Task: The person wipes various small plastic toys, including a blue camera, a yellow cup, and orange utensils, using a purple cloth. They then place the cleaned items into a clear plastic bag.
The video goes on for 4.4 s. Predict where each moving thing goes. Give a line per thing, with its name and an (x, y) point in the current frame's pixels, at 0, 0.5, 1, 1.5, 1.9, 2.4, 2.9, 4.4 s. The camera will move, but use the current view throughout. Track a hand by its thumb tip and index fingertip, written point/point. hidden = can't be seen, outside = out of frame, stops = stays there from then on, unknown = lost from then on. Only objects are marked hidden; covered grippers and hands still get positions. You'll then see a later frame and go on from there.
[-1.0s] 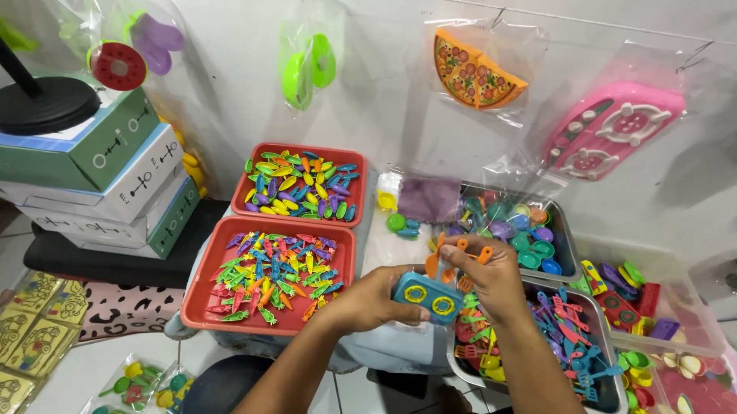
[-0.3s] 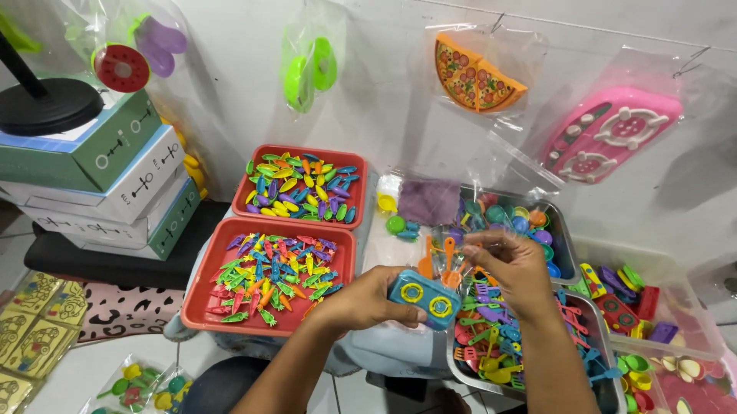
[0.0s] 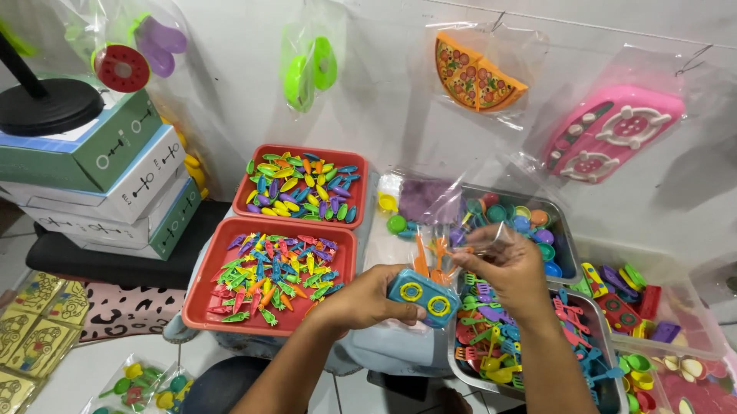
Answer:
blue toy stove with yellow burners: (424, 299) (421, 297) (421, 296) (418, 291) (424, 293) (426, 295) (428, 293) (424, 278)
clear plastic bag: (463, 232) (460, 238) (447, 252) (445, 248) (450, 256) (449, 256) (451, 253) (447, 243)
left hand: (421, 320)/(422, 296) (415, 317)/(420, 292) (414, 317)/(421, 293) (413, 311)/(420, 286) (420, 314)/(428, 286) (421, 316)/(429, 287) (422, 317)/(429, 289) (418, 296)/(423, 279)
right hand: (454, 261)/(465, 239) (479, 250)/(478, 239) (470, 257)/(469, 247) (481, 249)/(479, 240) (455, 262)/(455, 252) (446, 272)/(450, 261) (454, 262)/(455, 255) (461, 264)/(460, 251)

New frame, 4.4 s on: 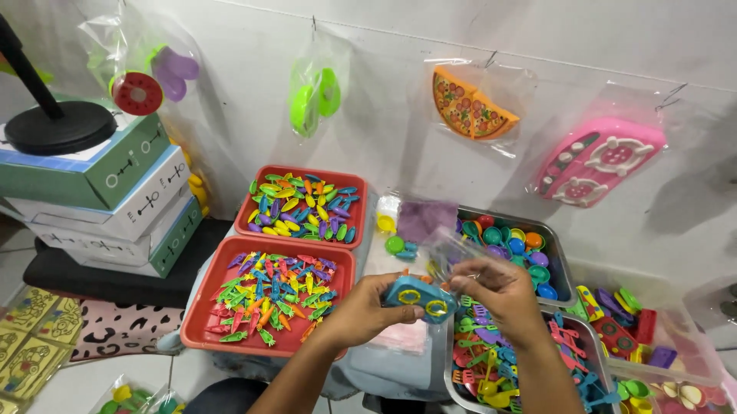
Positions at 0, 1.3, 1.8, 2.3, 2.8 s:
blue toy stove with yellow burners: (421, 299) (385, 361) (384, 365) (369, 360) (376, 366)
orange toy utensils: (423, 277) (388, 340) (385, 343) (372, 338) (382, 344)
clear plastic bag: (444, 265) (395, 295) (389, 298) (378, 293) (386, 321)
small blue toy pieces: (408, 251) (408, 251) (408, 251) (430, 231) (404, 271)
left hand: (416, 316)/(421, 299) (388, 262)/(397, 251) (385, 259)/(392, 251) (380, 256)/(391, 247) (401, 271)/(410, 265)
right hand: (458, 286)/(457, 272) (437, 285)/(434, 276) (418, 268)/(423, 260) (438, 251)/(444, 237) (421, 292)/(415, 270)

